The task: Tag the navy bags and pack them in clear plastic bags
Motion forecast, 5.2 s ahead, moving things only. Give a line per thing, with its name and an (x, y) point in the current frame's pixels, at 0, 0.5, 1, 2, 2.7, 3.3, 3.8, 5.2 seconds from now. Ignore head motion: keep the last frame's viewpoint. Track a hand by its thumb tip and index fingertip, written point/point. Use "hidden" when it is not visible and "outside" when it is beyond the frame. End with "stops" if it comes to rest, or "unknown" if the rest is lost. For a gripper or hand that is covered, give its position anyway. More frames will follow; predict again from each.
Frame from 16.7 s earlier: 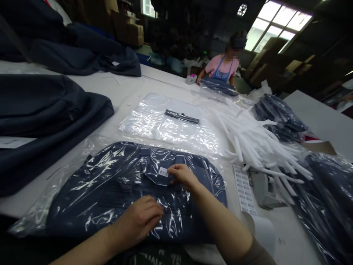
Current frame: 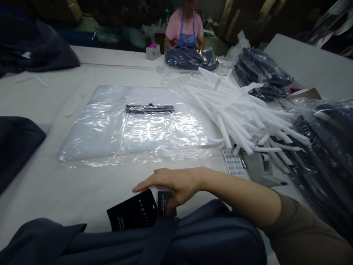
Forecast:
navy duffel bag with handles: (143, 247) (149, 263) outside outside outside outside outside outside
black and white hang tags: (141, 210) (135, 201) (137, 201) (153, 194) (160, 196) (161, 186) (162, 195) (184, 196)
right hand: (168, 215)/(134, 198) (161, 206)/(139, 200) (162, 205)/(146, 192) (159, 216)/(157, 210) (171, 198)/(166, 194) (166, 197)/(167, 194) (166, 203)/(164, 182) (190, 202)/(186, 205)

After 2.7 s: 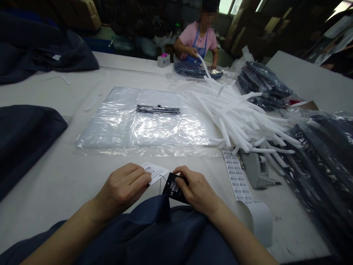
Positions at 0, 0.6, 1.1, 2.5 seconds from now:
navy duffel bag with handles: (154, 239) (154, 239) (154, 239) (143, 243)
black and white hang tags: (165, 181) (167, 174) (167, 182) (185, 186)
left hand: (147, 179)/(151, 181) (157, 176)/(156, 179) (162, 180)/(158, 181) (143, 161)/(149, 159)
right hand: (177, 178)/(173, 175) (172, 180)/(173, 178) (172, 185)/(172, 167) (192, 187)/(188, 189)

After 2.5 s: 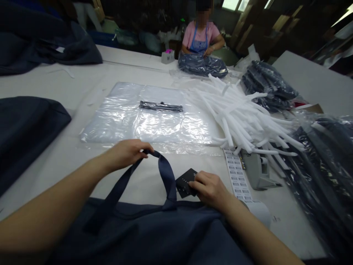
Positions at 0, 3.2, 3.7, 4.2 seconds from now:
navy duffel bag with handles: (146, 236) hidden (163, 195) (143, 209)

